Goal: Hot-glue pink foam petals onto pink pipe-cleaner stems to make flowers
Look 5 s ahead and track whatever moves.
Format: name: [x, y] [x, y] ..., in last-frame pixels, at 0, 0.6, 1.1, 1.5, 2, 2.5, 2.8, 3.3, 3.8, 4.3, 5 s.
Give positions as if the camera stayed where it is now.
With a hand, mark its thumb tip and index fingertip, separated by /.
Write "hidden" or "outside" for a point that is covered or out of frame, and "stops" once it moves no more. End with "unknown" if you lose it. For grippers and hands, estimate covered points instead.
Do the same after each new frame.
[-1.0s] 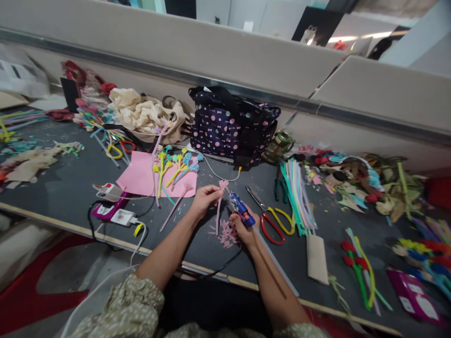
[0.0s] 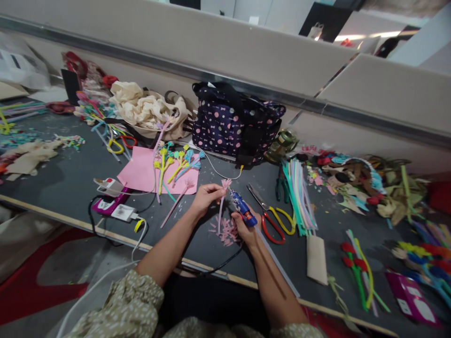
blue hot glue gun: [242, 208] [241, 209] [240, 208] [239, 208] [252, 202] [247, 205] [244, 208] [235, 210] [241, 202] [253, 200] [256, 199]
pink pipe-cleaner flower with foam petals: [222, 202] [222, 202] [221, 201] [222, 201] [214, 195] [211, 193] [212, 194] [212, 194] [212, 194] [223, 208] [225, 207]
left hand: [226, 191]/[225, 194] [226, 191]/[225, 194] [226, 191]/[225, 193] [227, 191]/[225, 193] [217, 183]/[216, 184] [215, 182]/[214, 182] [216, 182]/[215, 182] [217, 182]/[215, 183] [217, 183]/[215, 184] [230, 198]/[230, 197] [230, 200]/[229, 199]
right hand: [232, 214]/[235, 215] [232, 214]/[235, 217] [231, 214]/[233, 216] [230, 214]/[233, 214] [242, 206]/[243, 209] [243, 217]/[244, 214] [243, 222]/[243, 217] [237, 222]/[238, 217] [237, 214]/[240, 211] [236, 205]/[239, 205] [240, 202]/[241, 199]

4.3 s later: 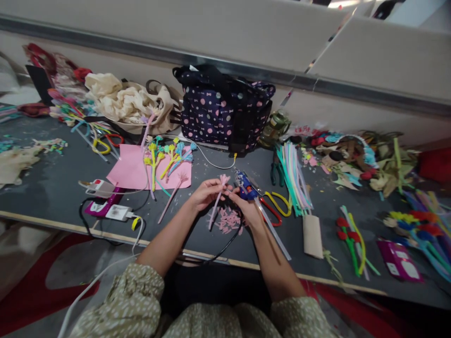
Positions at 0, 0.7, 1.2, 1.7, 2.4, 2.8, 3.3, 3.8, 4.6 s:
blue hot glue gun: [247, 187] [250, 186] [251, 186] [253, 186] [259, 187] [253, 186] [252, 186] [250, 186] [247, 187]
left hand: [223, 188]/[224, 187] [224, 189]/[223, 189] [226, 195]/[227, 194] [227, 195]/[230, 193] [227, 194]/[224, 195] [227, 196]/[224, 197] stops
right hand: [230, 193]/[234, 194] [234, 190]/[235, 187] [235, 189]/[234, 189] [239, 188]/[241, 189] [242, 189]/[245, 189] [238, 191]/[241, 192] [238, 192]/[241, 191] stops

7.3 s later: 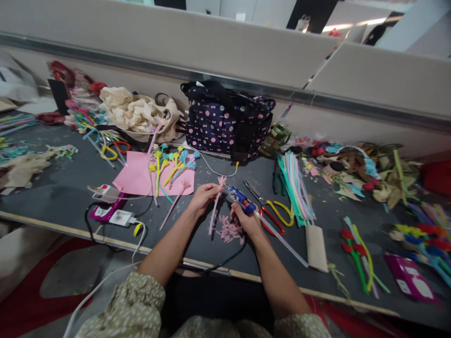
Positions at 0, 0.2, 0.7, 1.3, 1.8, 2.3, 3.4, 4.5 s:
blue hot glue gun: [241, 200] [241, 200] [241, 200] [240, 200] [239, 201] [248, 194] [237, 200] [257, 195]
pink pipe-cleaner flower with foam petals: [216, 200] [217, 200] [217, 201] [217, 200] [218, 200] [208, 196] [206, 194] [213, 215]
left hand: [223, 188]/[222, 190] [223, 188]/[222, 191] [223, 189]/[223, 191] [223, 188]/[222, 190] [223, 189]/[221, 191] [216, 183]/[214, 185] [212, 182]/[211, 183] [231, 208]/[229, 210]
right hand: [232, 204]/[232, 208] [232, 204]/[233, 208] [231, 204]/[235, 211] [231, 205]/[233, 209] [230, 206]/[233, 209] [238, 201]/[241, 205] [231, 209]/[235, 207] [240, 198]/[241, 202]

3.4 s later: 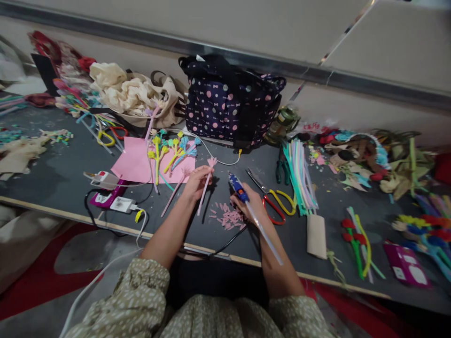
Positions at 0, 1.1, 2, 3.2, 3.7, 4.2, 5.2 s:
blue hot glue gun: [238, 189] [259, 184] [252, 189] [250, 187] [246, 187] [262, 185] [258, 186]
pink pipe-cleaner flower with foam petals: [206, 182] [213, 203] [213, 204] [214, 202] [214, 202] [218, 198] [214, 189]
left hand: [213, 169]/[212, 171] [233, 196]/[230, 198] [233, 197]/[230, 199] [233, 196]/[229, 198] [233, 197]/[230, 199] [231, 190]/[229, 193] [221, 179]/[220, 182]
right hand: [233, 198]/[236, 196] [242, 187]/[243, 191] [239, 190]/[243, 192] [240, 190]/[243, 189] [239, 192]/[241, 191] [247, 186]/[249, 186] [244, 187]/[244, 189]

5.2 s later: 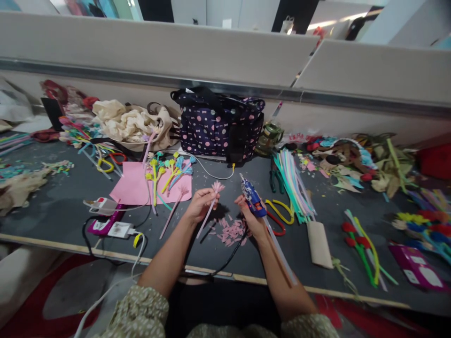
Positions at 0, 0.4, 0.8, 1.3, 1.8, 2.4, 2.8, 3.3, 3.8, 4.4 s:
blue hot glue gun: [253, 198] [243, 203] [238, 204] [238, 205] [238, 204] [237, 205] [236, 205] [241, 199] [229, 206] [249, 196]
pink pipe-cleaner flower with foam petals: [211, 206] [212, 202] [211, 203] [212, 203] [212, 203] [213, 203] [213, 203] [204, 198] [204, 197] [208, 202]
left hand: [217, 195]/[216, 197] [218, 191]/[218, 193] [218, 189]/[219, 193] [219, 190]/[220, 194] [219, 191]/[220, 194] [219, 191]/[219, 194] [218, 190]/[218, 193] [210, 186]/[210, 188] [209, 185]/[209, 187] [217, 190]/[217, 193]
right hand: [240, 201]/[240, 202] [232, 209]/[232, 210] [229, 211]/[230, 211] [229, 212]/[231, 212] [229, 211]/[231, 211] [227, 212]/[229, 207] [227, 211]/[229, 209] [236, 207]/[238, 206] [230, 215]/[232, 210] [238, 203]/[241, 202]

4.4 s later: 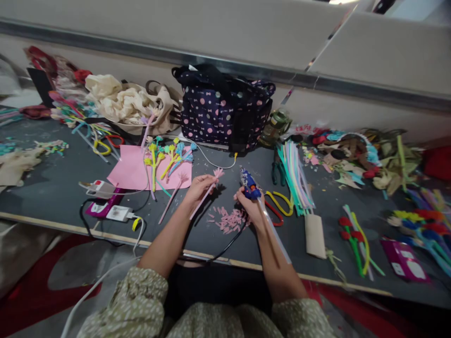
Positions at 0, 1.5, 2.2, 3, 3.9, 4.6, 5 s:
blue hot glue gun: [250, 186] [253, 186] [258, 186] [251, 188] [249, 190] [259, 188] [256, 187]
pink pipe-cleaner flower with foam petals: [208, 191] [215, 198] [217, 201] [216, 202] [216, 204] [214, 194] [211, 189]
left hand: [217, 179]/[217, 182] [225, 190]/[223, 192] [229, 194]/[227, 196] [231, 196]/[228, 198] [230, 196]/[228, 199] [224, 183]/[224, 187] [219, 180]/[220, 181]

